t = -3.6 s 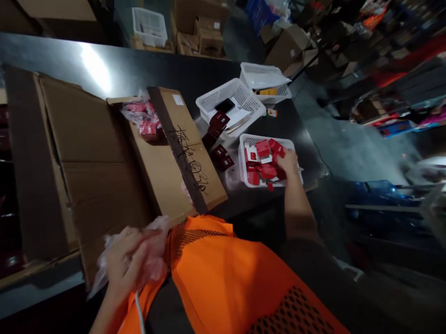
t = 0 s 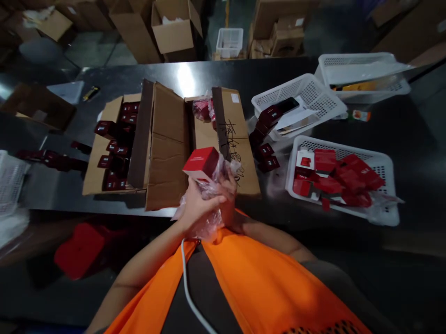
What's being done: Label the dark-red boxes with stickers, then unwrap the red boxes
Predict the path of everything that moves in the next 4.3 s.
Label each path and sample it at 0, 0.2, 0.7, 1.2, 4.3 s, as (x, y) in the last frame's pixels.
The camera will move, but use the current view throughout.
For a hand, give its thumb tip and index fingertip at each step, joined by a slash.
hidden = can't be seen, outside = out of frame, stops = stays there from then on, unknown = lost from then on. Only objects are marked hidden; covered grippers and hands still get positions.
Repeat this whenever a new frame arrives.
red carton with white flaps: (202, 166) (194, 171) (207, 205) (207, 213) (228, 192)
bunch of clear plastic wrap: (203, 212) (201, 213) (174, 214) (175, 219) (188, 193)
left hand: (223, 196)/(205, 171) (210, 184)/(195, 171) (204, 218)/(199, 200) (205, 225)/(199, 212) (219, 203)/(213, 190)
right hand: (203, 201)/(215, 181) (208, 221)/(213, 196) (217, 213)/(200, 187) (222, 219)/(203, 195) (233, 206)/(241, 187)

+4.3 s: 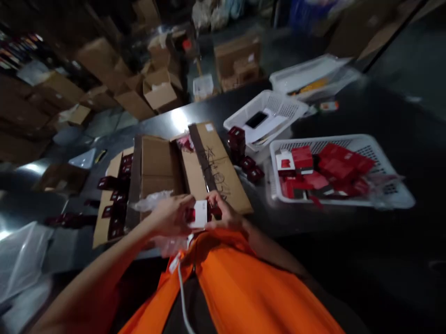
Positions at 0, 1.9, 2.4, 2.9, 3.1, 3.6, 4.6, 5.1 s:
red carton with white flaps: (201, 213) (187, 198) (187, 200) (188, 195) (194, 205) (195, 209) (320, 147) (283, 146)
dark-red box: hidden (212, 200) (213, 202) (263, 184) (258, 187) (256, 192) stops
bunch of clear plastic wrap: (162, 223) hidden hidden (159, 205) (165, 225) (165, 235) (177, 235) (156, 233)
right hand: (204, 226)/(212, 206) (206, 194)/(199, 189) (211, 203)/(204, 192) (255, 194)/(267, 177) (252, 199)/(259, 183) (187, 215)/(186, 190) (322, 159)/(330, 157) (200, 154)/(197, 148)

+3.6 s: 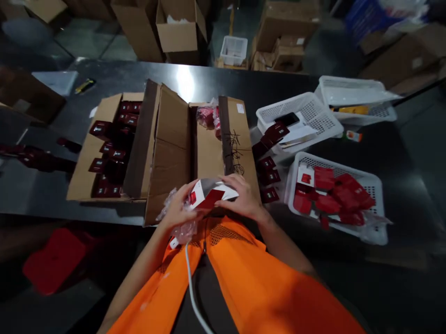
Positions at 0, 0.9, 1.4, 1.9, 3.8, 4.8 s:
red carton with white flaps: (208, 195) (341, 173) (312, 160) stops
red carton with white flaps: hidden hidden (212, 125) hidden (212, 201) (245, 219)
bunch of clear plastic wrap: (180, 219) (192, 221) (174, 216) (155, 214) (198, 238) (209, 201)
left hand: (197, 210)/(197, 183) (207, 226)/(204, 234) (191, 217)/(185, 225) (170, 209)/(170, 218) (203, 211)/(209, 203) (219, 215)/(230, 194)
right hand: (213, 207)/(215, 178) (343, 186)/(351, 187) (230, 138)/(229, 130) unknown

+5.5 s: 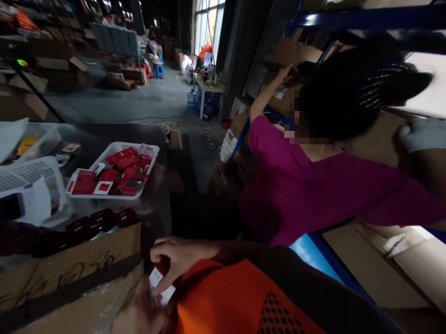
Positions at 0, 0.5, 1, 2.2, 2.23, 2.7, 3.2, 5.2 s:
red carton with white flaps: (160, 281) (169, 271) (145, 277) (87, 276) (85, 276) (36, 323) (76, 320) hidden
dark-red box: hidden hidden hidden (106, 260) (104, 259) (96, 264) (146, 205) hidden
right hand: (157, 300)/(163, 262) (182, 252)/(171, 230) (152, 253)/(151, 253) (95, 269)/(78, 295) (97, 264)/(78, 291) (99, 251)/(88, 259) (151, 209)/(143, 199) unknown

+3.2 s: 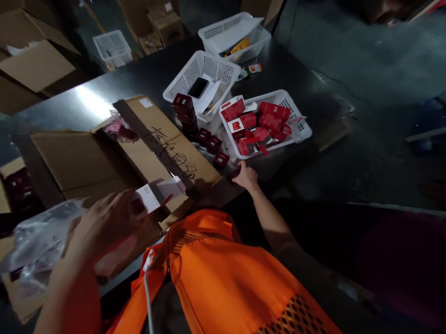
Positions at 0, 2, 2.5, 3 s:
plastic-wrapped red box: (117, 129) hidden (133, 133) (139, 156)
bunch of clear plastic wrap: (45, 243) hidden (102, 250) (81, 283)

